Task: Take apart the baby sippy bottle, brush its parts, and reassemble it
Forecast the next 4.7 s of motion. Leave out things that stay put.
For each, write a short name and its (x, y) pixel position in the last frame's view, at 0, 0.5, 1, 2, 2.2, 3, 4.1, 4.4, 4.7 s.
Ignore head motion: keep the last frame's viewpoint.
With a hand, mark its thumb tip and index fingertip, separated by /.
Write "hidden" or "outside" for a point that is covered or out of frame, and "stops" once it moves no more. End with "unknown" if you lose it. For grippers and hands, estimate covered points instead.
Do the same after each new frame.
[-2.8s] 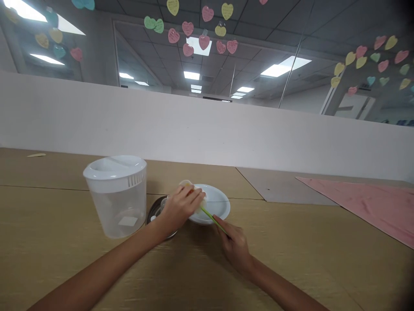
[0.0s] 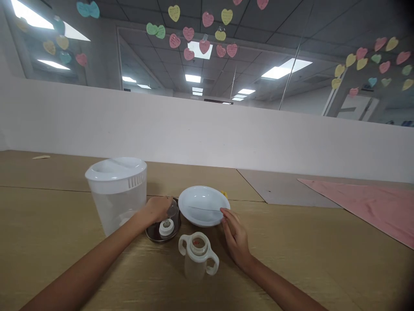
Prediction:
thin wire straw brush: (207, 209) (206, 213) (206, 212) (210, 218) (210, 219) (209, 226) (199, 211) (200, 205) (199, 207)
weighted straw with translucent disc: hidden hidden (158, 220) (190, 195) (194, 204) (196, 212) (199, 208) (202, 208) (201, 212)
left hand: (163, 212)/(173, 202) (164, 209)/(167, 212) (163, 206)/(164, 211) (193, 197)/(193, 206) (197, 204)/(193, 214) (195, 212)/(198, 215) (196, 209)/(205, 204) (195, 210)/(209, 203) (199, 211)/(207, 211)
right hand: (225, 221)/(219, 211) (223, 222)/(217, 218) (220, 223)/(215, 220) (230, 221)/(224, 220) (239, 213)/(235, 212) (220, 260)/(210, 252) (196, 227)/(189, 221) (201, 220)/(193, 218) (204, 222)/(195, 220)

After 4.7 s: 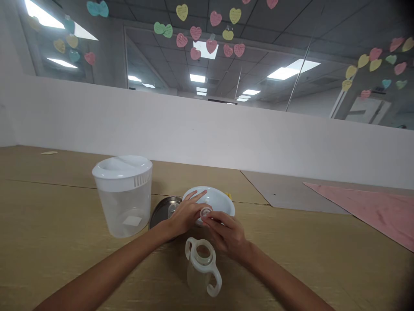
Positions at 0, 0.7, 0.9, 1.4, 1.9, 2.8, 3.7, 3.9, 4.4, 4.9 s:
thin wire straw brush: (209, 209) hidden (216, 203) (223, 198) (221, 202) hidden (208, 209) stops
weighted straw with translucent disc: (205, 213) (204, 213) (203, 213) (203, 213) (202, 211) (201, 220) (215, 214) (219, 215) (221, 210) (218, 201)
left hand: (203, 213)/(211, 213) (202, 214)/(205, 218) (199, 210)/(206, 214) (198, 212)/(203, 215) (198, 213)/(198, 220) (197, 215)/(200, 220) (198, 211)/(209, 213) (192, 264)/(219, 236) (189, 264)/(199, 261) (199, 296)/(220, 258)
right hand: (210, 225)/(201, 222) (222, 231)/(210, 227) (256, 224)/(247, 216) (246, 186)/(244, 189) (238, 197)/(243, 191) (204, 218)/(199, 216) (219, 215)/(212, 215) (223, 216)/(214, 216) (211, 214)/(212, 224) (221, 200)/(217, 198)

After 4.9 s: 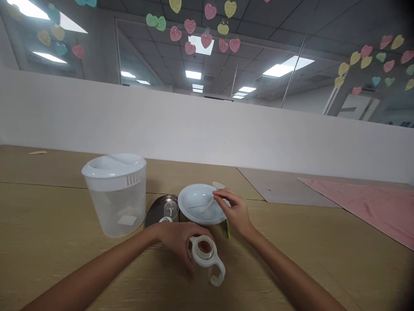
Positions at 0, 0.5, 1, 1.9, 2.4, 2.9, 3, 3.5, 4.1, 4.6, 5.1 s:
clear sippy bottle with white handles: (203, 260) (204, 246) (203, 246) (203, 246) (204, 246) (201, 247) stops
weighted straw with translucent disc: (213, 198) (217, 204) (211, 205) (206, 215) (207, 217) (205, 229) (203, 229) (202, 232) (202, 236) stops
white screw collar with clear nipple: (166, 220) (166, 220) (166, 220) (166, 220) (166, 220) (164, 224) (164, 224) (163, 227) (198, 199) (214, 209) (212, 209)
left hand: (194, 292)/(215, 254) (198, 264)/(212, 237) (196, 262)/(210, 238) (198, 262)/(212, 233) (198, 263)/(212, 233) (196, 265)/(204, 241) (191, 263)/(198, 242) (163, 222)/(166, 223) (184, 201)/(193, 203) (200, 202)/(207, 206) (205, 215)/(211, 198)
right hand: (216, 197)/(212, 195) (220, 202)/(216, 202) (215, 205)/(209, 206) (209, 220)/(213, 220) (212, 221)/(201, 213) (204, 236)/(202, 224) (202, 242)/(202, 226) (200, 233)/(200, 224) (202, 220)/(204, 191) (205, 221)/(203, 199) (202, 219)/(200, 197)

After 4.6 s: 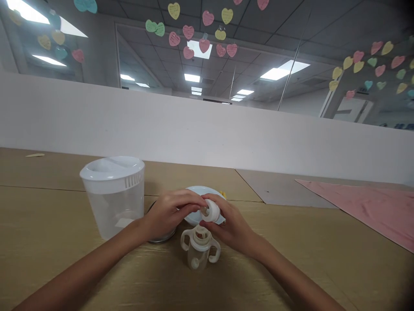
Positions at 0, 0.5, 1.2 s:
left hand: (198, 204)/(205, 207) (203, 216)/(209, 200) (208, 222)/(198, 213)

